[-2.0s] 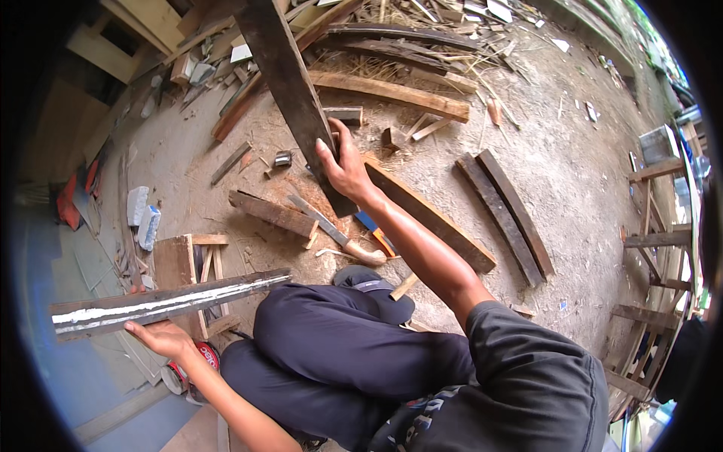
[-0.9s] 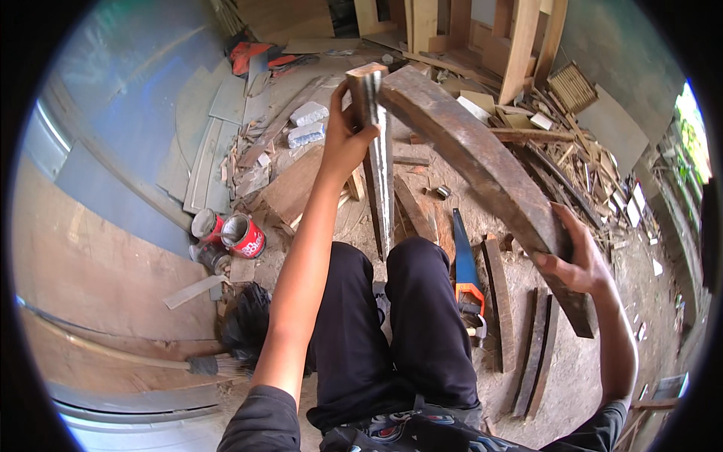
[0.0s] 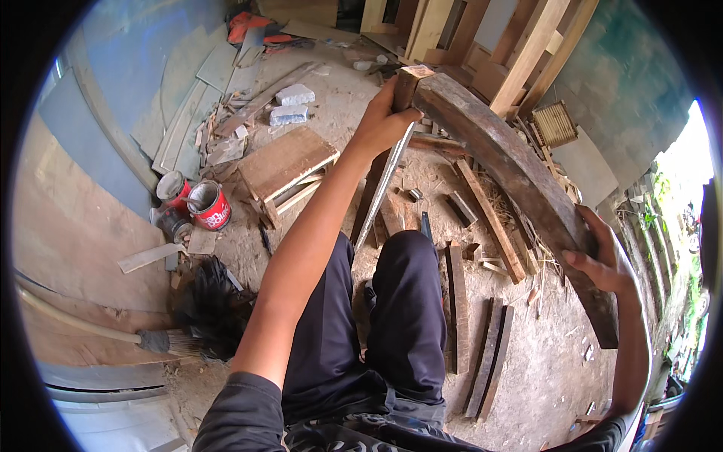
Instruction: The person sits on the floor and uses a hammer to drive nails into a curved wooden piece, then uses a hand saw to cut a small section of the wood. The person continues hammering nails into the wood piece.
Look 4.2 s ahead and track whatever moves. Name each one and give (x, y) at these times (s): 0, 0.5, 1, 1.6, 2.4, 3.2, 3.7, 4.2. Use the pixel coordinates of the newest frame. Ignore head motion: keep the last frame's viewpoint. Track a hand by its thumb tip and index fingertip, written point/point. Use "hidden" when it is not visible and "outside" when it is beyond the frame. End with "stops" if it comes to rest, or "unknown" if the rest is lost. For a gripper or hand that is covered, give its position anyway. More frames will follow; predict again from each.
wood piece with white stripes: (386, 167) (383, 168) (381, 173) (380, 175) (380, 177) (379, 180) (383, 168) (376, 164)
dark brown wooden beam: (531, 186) (533, 185) (533, 186) (534, 190) (537, 189) (539, 187) (546, 189) (524, 196)
left hand: (420, 111)/(411, 74) (418, 109)/(412, 77) (416, 109)/(413, 77) (412, 113)/(412, 81) (414, 112)/(415, 91) (413, 115)/(411, 93) (414, 118)/(412, 89) (366, 80)/(388, 83)
right hand: (565, 256)/(578, 206) (574, 255)/(585, 204) (576, 257)/(585, 207) (578, 261)/(585, 207) (581, 267)/(586, 209) (587, 257)/(591, 204) (580, 247)/(586, 193) (554, 258)/(554, 202)

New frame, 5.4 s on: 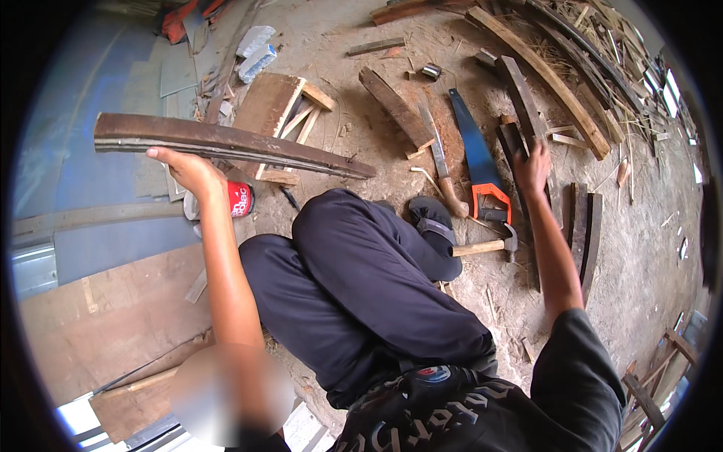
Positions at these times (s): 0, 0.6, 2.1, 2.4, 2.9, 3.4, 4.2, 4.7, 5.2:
wood piece with white stripes: (237, 144) (246, 123) (249, 135) (236, 136) (236, 157) (250, 138) (255, 131) (254, 138) (259, 133)
claw hammer with wooden handle: (489, 245) (492, 244) (379, 196) (365, 195) (366, 207) (378, 195) (368, 196) (375, 200) (372, 201)
left hand: (148, 156)/(172, 130) (187, 100)/(200, 94) (174, 133)/(231, 107) (170, 148)/(230, 114) (183, 129)/(188, 128) (205, 105)/(200, 110) (216, 91)/(213, 92) (216, 98)/(210, 99) (216, 92)/(213, 94)
right hand: (520, 151)/(537, 137) (472, 237)/(478, 247) (390, 206)/(399, 213) (386, 209)/(396, 215) (382, 229)/(391, 220) (397, 216)/(403, 206) (390, 221)/(398, 211) (396, 225)/(406, 217) (392, 224)/(402, 218)

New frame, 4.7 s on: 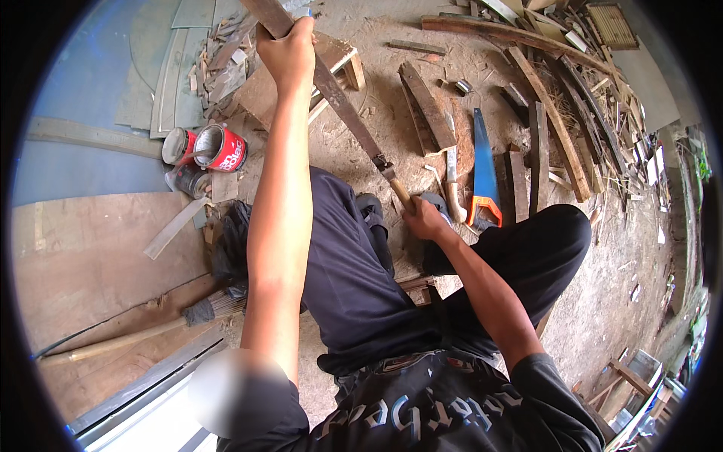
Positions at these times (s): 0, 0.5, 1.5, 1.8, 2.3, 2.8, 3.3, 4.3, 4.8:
wood piece with white stripes: (323, 79) (325, 77) (324, 78) (330, 79) (327, 79) (316, 77) (316, 74) (337, 62) (337, 60)
left hand: (305, 21)/(295, 19) (303, 16)/(297, 16) (305, 20)/(300, 19) (317, 17)/(300, 13) (311, 18)/(304, 16) (295, 19)/(300, 23) (289, 16)/(289, 18) (322, 5)/(321, 9) (327, 10)/(325, 14)

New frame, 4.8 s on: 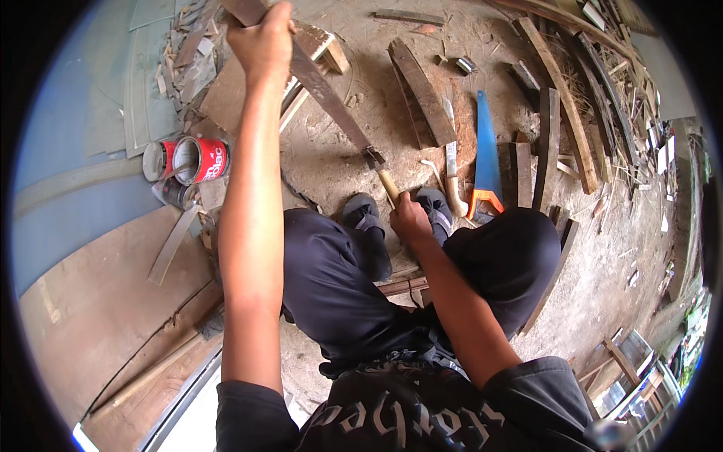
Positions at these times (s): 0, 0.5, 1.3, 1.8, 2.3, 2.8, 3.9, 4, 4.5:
wood piece with white stripes: (305, 70) (301, 74) (282, 119) (335, 109) (290, 132) (186, 229) (180, 205) (204, 168) (357, 89)
claw hammer with wooden handle: (385, 177) (381, 176) (546, 163) (537, 280) (513, 264) stops
machete with wooden handle: (451, 159) (451, 159) (451, 159) (451, 159) (451, 159) (452, 157) (296, 192) stops
left hand: (281, 6)/(279, 12) (274, 10)/(269, 11) (195, 81)/(213, 51) (327, 51)/(308, 35) (277, 116)/(237, 88) (142, 254)/(136, 235) (138, 266)/(156, 240) (148, 234)/(173, 205) (275, 93)/(291, 100)
right hand: (396, 209)/(403, 198) (388, 211)/(396, 202) (544, 188)/(533, 203) (520, 280)/(523, 284) (486, 253)/(503, 250) (438, 185)/(451, 184) (333, 145)/(337, 130) (364, 87)/(357, 84) (512, 92)/(502, 90)

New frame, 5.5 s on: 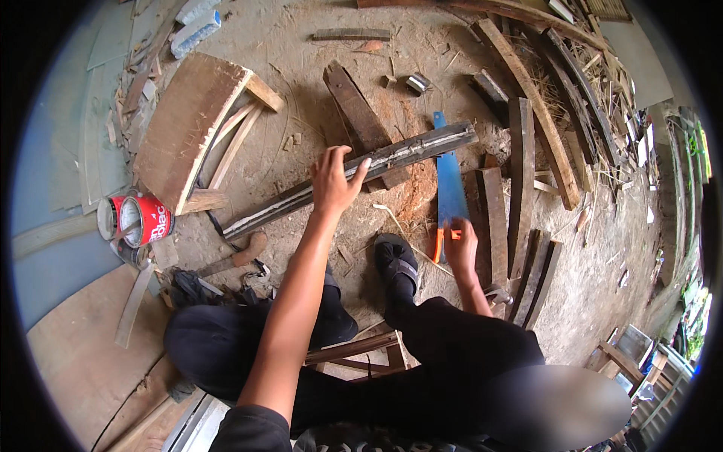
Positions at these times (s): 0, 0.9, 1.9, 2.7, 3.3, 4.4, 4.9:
wood piece with white stripes: (352, 172) (362, 159) (359, 160) (350, 165) stops
blue hand saw with orange handle: (451, 192) (451, 192) (451, 192) (510, 253) (472, 213) (435, 222) (437, 218)
left hand: (364, 160)/(347, 152) (384, 168)/(354, 143) (384, 163)/(357, 145) (390, 163)/(354, 146) (389, 160)/(355, 144) (394, 148)/(371, 138) (398, 148)/(368, 139)
right hand: (443, 225)/(454, 216) (415, 243)/(458, 215) (412, 203)/(419, 197) (514, 303)/(515, 299) (473, 275)/(475, 280) (443, 271)/(453, 283) (446, 266)/(456, 280)

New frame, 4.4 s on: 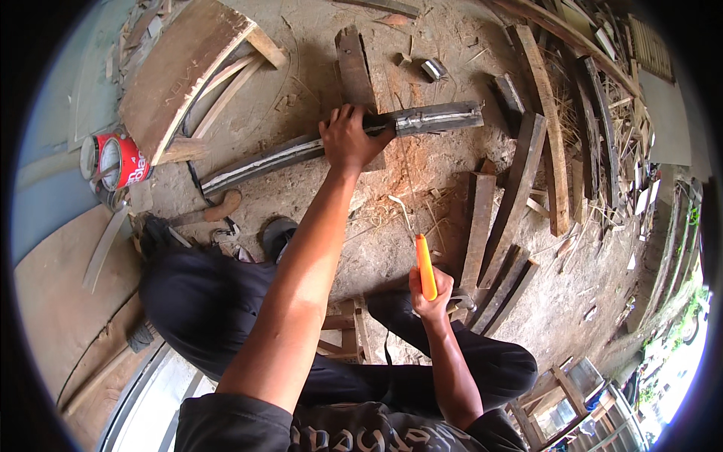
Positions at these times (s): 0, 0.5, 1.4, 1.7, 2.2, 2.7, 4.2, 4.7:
blue hand saw with orange handle: (416, 215) (419, 212) (415, 212) (415, 209) (411, 180) (415, 215) (409, 154) (413, 171)
left hand: (391, 130)/(369, 114) (395, 131)/(366, 114) (393, 129)/(364, 115) (396, 131)/(365, 118) (397, 133)/(365, 116) (395, 127)/(363, 116) (368, 113)/(360, 115) (368, 113)/(361, 114)
right hand: (412, 269)/(420, 283) (417, 265)/(424, 281) (414, 259)/(419, 277) (410, 259)/(414, 271) (409, 250)/(414, 269) (411, 258)/(415, 274) (410, 223)/(414, 237) (410, 231)/(416, 243)

